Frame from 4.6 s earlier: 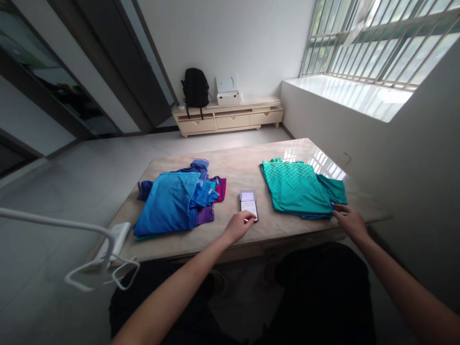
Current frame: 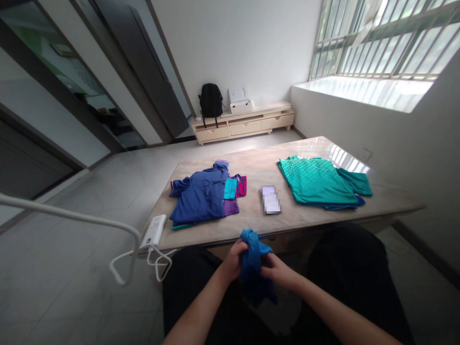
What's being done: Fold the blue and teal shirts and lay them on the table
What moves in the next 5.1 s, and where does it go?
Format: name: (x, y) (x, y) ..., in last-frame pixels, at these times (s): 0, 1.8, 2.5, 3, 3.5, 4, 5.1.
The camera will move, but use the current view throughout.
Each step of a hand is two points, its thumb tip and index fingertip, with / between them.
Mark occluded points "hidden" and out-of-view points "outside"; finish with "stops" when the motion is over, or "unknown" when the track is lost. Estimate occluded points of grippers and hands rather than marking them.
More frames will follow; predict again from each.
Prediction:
bright blue shirt: (254, 264) (274, 263) (264, 242) (273, 254) (261, 252) (263, 243) (297, 280)
left hand: (253, 246)/(253, 245) (254, 237)/(254, 235) (243, 227)/(242, 228) (267, 251)/(262, 244) (242, 231)/(243, 230) (227, 227)/(227, 225) (213, 269)/(220, 267)

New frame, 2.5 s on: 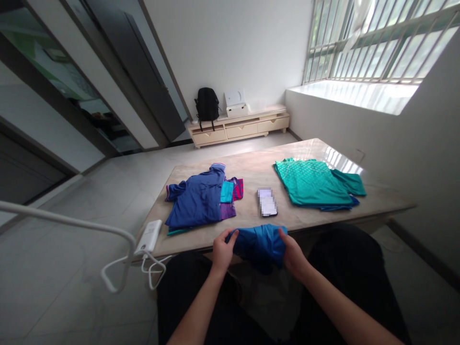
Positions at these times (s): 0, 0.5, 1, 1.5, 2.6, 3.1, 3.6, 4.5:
bright blue shirt: (260, 245) (269, 257) (258, 256) (260, 246) (293, 284) (297, 316) (294, 284) (298, 284)
left hand: (239, 230)/(238, 231) (263, 254)/(258, 247) (239, 235)/(239, 233) (223, 231)/(223, 229) (208, 275)/(216, 272) (216, 306)/(220, 285) (210, 290)/(215, 279) (187, 291)/(180, 270)
right hand: (280, 228)/(270, 234) (266, 244)/(268, 256) (274, 235)/(273, 246) (288, 227)/(288, 230) (377, 253)/(365, 248) (359, 287)/(361, 279) (377, 274)/(370, 264) unknown

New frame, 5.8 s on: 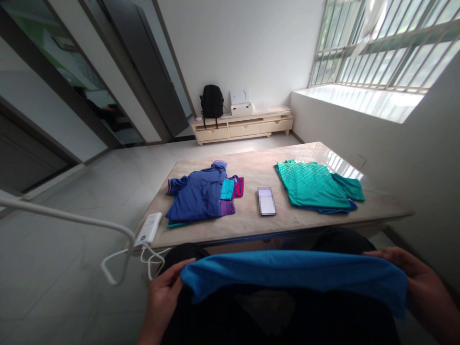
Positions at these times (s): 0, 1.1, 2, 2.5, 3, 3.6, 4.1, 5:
bright blue shirt: (293, 270) (295, 267) (292, 267) (290, 265) (289, 269) (276, 309) (278, 308) (283, 292)
left hand: (189, 270)/(191, 262) (205, 264)/(197, 249) (199, 253)/(194, 244) (197, 251)/(192, 242) (205, 247)/(201, 236) (276, 283)/(283, 253) unknown
right hand: (374, 265)/(381, 261) (379, 271)/(385, 263) (388, 263)/(383, 258) (393, 263)/(382, 257) (388, 252)/(377, 260) (285, 285)/(282, 292) (279, 293)/(273, 298) (286, 277)/(277, 273)

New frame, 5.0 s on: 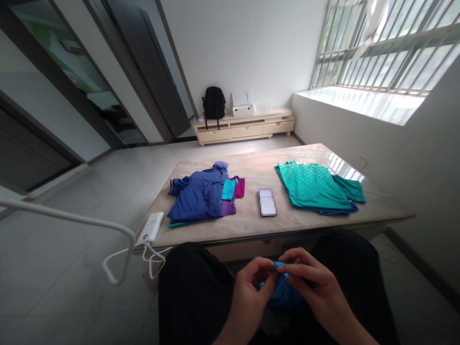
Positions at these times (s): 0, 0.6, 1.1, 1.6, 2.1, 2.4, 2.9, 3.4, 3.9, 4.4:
bright blue shirt: (283, 290) (281, 290) (282, 291) (284, 281) (284, 279) (285, 268) (267, 237) (269, 230) stops
left hand: (281, 272)/(278, 272) (279, 276)/(281, 279) (281, 279)/(284, 280) (282, 283)/(283, 281) (276, 285)/(279, 284) (259, 286)/(266, 285) (243, 249)/(257, 242) (246, 243)/(258, 239) stops
right hand: (286, 276)/(277, 272) (285, 276)/(280, 270) (286, 277)/(285, 271) (292, 267)/(290, 257) (296, 259)/(294, 252) (308, 235)/(303, 228) (274, 208)/(276, 212) stops

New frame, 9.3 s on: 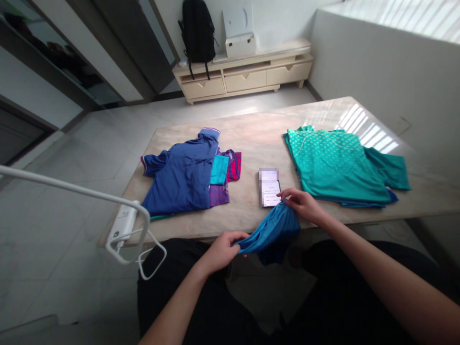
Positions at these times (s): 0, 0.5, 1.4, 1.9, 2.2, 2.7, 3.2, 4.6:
left hand: (240, 251)/(255, 243) (240, 251)/(255, 243) (241, 253)/(257, 247) (241, 257)/(261, 248) (241, 256)/(261, 249) (242, 257)/(260, 251) (241, 257)/(259, 253) (241, 256)/(258, 254)

